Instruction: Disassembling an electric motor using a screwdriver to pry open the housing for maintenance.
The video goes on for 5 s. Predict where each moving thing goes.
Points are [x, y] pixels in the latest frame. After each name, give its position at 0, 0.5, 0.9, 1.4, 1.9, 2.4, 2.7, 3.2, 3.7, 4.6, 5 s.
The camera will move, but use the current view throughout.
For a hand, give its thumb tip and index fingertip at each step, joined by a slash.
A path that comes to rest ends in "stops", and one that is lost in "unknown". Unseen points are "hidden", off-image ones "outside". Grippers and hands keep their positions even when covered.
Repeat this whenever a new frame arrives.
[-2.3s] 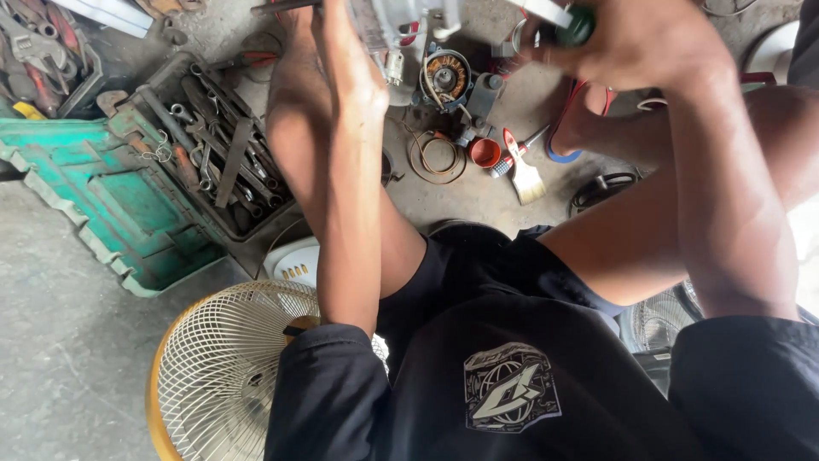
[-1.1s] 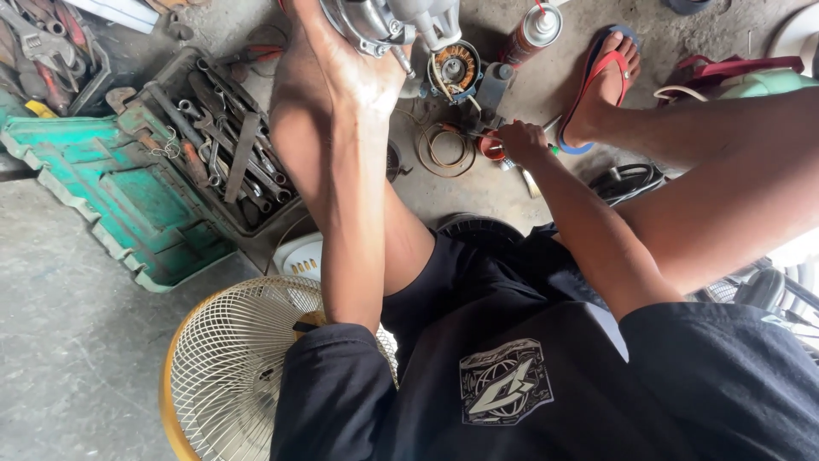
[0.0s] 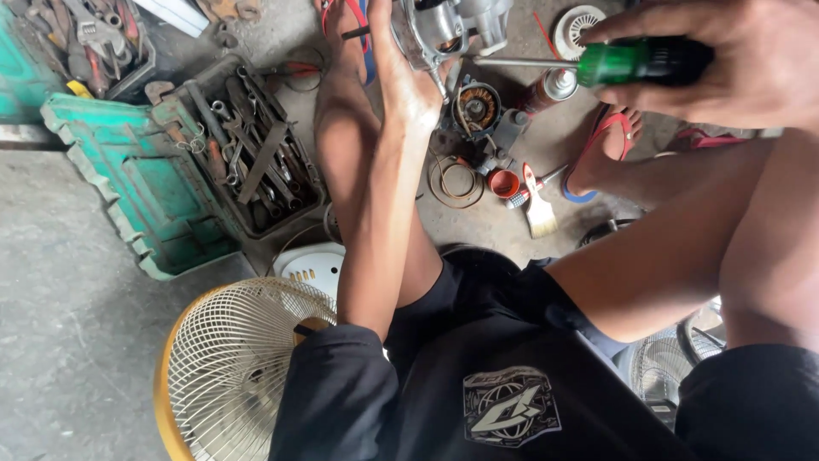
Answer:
silver electric fan motor: [448, 26] [461, 25] [465, 24] [471, 25] [466, 24] [475, 28] [475, 24] [479, 28] [471, 22] [470, 27] [477, 27]
green and black screwdriver: [601, 64] [559, 64] [556, 67] [561, 58] [549, 60] [556, 66] [552, 74] [560, 62] [560, 58] [559, 63] [558, 66]
left hand: [382, 3]/outside [394, 8]/outside [404, 5]/outside [417, 6]/outside [416, 3]/outside [437, 5]/outside [427, 2]/outside [433, 3]/outside outside [427, 0]/outside [432, 0]/[431, 9]
right hand: [618, 96]/[595, 41] [588, 96]/[557, 40] [576, 89]/[562, 39] [575, 74]/[576, 22] [564, 70]/[547, 28] [572, 45]/[576, 37] [556, 92]/[562, 55] [570, 39]/[579, 13] [580, 72]/[558, 32] [566, 67]/[562, 32] [572, 33]/[579, 29]

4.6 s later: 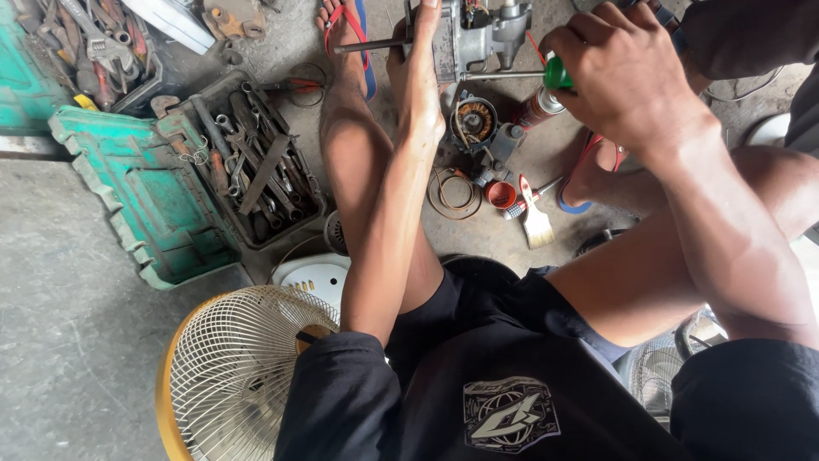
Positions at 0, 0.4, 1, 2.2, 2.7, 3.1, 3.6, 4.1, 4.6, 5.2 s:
left hand: [429, 13]/[435, 0] [434, 13]/[433, 21] [427, 13]/[431, 2] [434, 13]/[438, 5] [440, 14]/[443, 8] [438, 14]/[439, 13] [439, 17]/[441, 8] [424, 12]/[438, 3] [435, 14]/[444, 12] [431, 15]/[439, 6]
right hand: [564, 78]/[559, 44] [569, 45]/[576, 41] [564, 68]/[557, 11] [550, 85]/[575, 56] [574, 59]/[571, 43] [543, 99]/[575, 76] [568, 55]/[573, 37] [545, 105]/[579, 71] [578, 54]/[584, 33] [575, 88]/[578, 55]

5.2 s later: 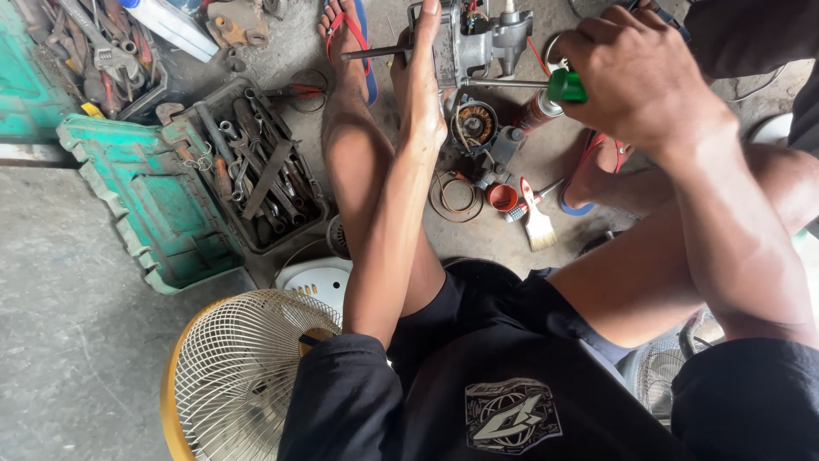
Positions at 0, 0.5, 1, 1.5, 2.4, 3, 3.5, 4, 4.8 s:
green and black screwdriver: [563, 87] [555, 81] [554, 73] [525, 93] [508, 96] stops
left hand: [430, 21]/[439, 11] [421, 18]/[438, 7] [423, 19]/[440, 7] [417, 16]/[448, 4] [432, 18]/[463, 24] [436, 20]/[466, 26] [435, 20]/[466, 24] [438, 19]/[469, 24] [437, 21]/[469, 31]
right hand: [575, 91]/[577, 58] [536, 100]/[569, 60] [567, 53]/[568, 39] [511, 92]/[506, 64] [499, 90]/[483, 73] stops

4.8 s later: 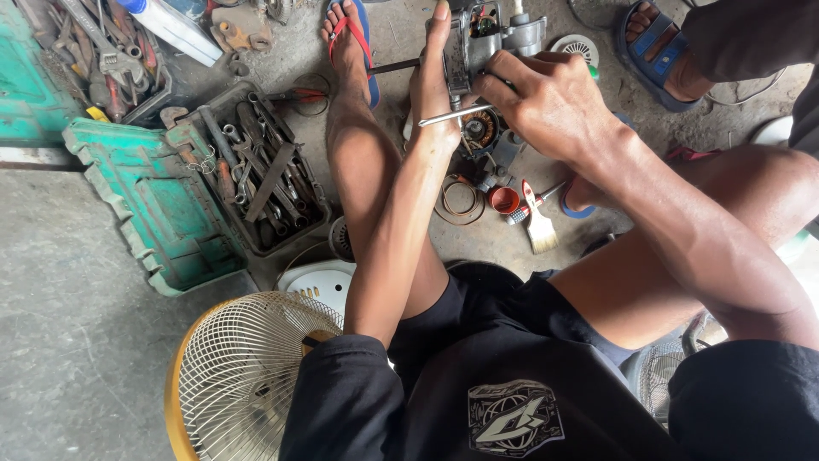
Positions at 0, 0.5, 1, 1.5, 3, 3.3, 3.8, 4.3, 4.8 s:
silver electric fan motor: [484, 46] [485, 46] [482, 44] [484, 44] [471, 37] [438, 42] [402, 78] [408, 93] [416, 92]
green and black screwdriver: [509, 101] [510, 100] [510, 98] [510, 98] [530, 104] [595, 51] [525, 125] [522, 181] [522, 179]
long metal screw: [467, 95] [467, 94] [467, 91] [466, 92] [480, 89] [523, 60] hidden hidden hidden
left hand: [436, 24]/[469, 34] [437, 24]/[469, 34] [434, 23]/[465, 27] [434, 24]/[464, 22] [414, 19]/[447, 10] [381, 23]/[437, 12] [341, 47]/[447, 29] [330, 67]/[427, 30] [334, 73]/[424, 41]
right hand: [499, 91]/[485, 77] [496, 95]/[484, 73] [502, 95]/[484, 74] [500, 95]/[486, 80] [520, 102]/[505, 75] [542, 68]/[547, 55] [538, 146]/[542, 142] [517, 199]/[521, 185] [525, 194]/[527, 187]

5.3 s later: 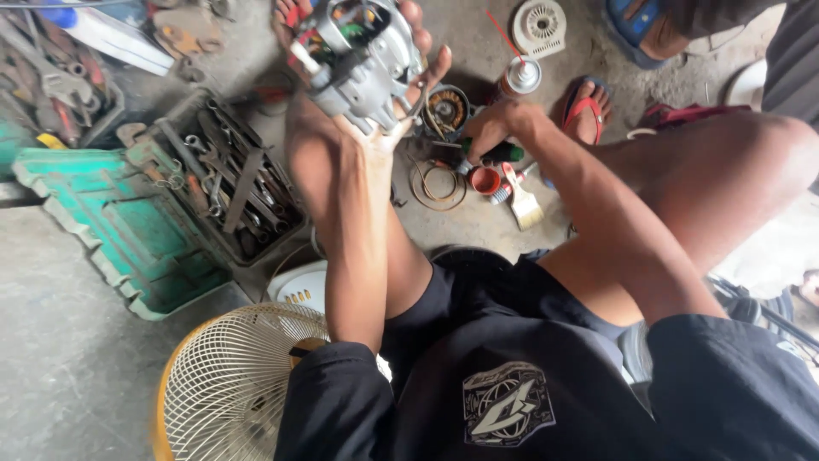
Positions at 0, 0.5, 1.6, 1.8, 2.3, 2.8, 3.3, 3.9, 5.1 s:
silver electric fan motor: [361, 64] [354, 39] [380, 32] [385, 35] [386, 33] [387, 28] [390, 28] [388, 27] [395, 28]
green and black screwdriver: [476, 156] outside outside outside outside outside outside outside outside
left hand: [294, 38]/[382, 4] [282, 22]/outside [310, 15]/outside [318, 14]/outside [323, 12]/outside [324, 9]/outside [328, 11]/outside [327, 11]/outside [335, 10]/outside
right hand: [482, 161]/[482, 153] outside [510, 12]/outside outside outside outside outside outside outside

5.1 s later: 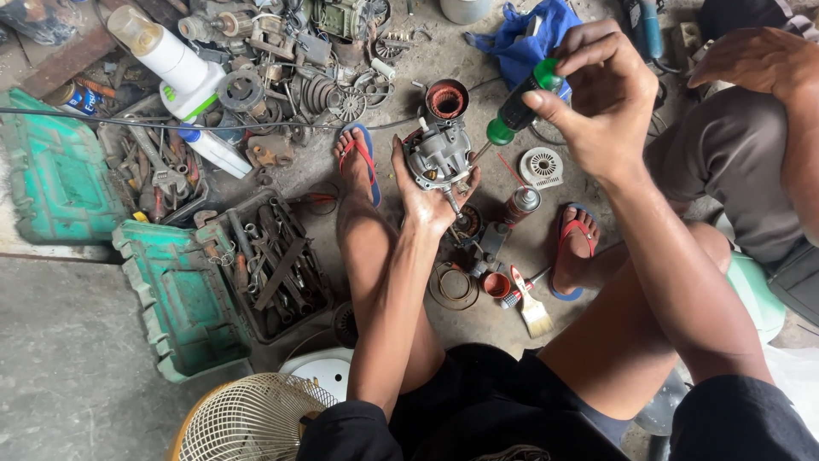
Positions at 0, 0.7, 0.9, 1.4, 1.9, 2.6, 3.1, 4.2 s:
right hand: [529, 98]/[563, 74] [527, 107]/[567, 66] [535, 94]/[553, 60] [530, 106]/[538, 74] [531, 104]/[543, 74] [526, 105]/[564, 71] [528, 101]/[570, 67] [540, 96]/[557, 66]

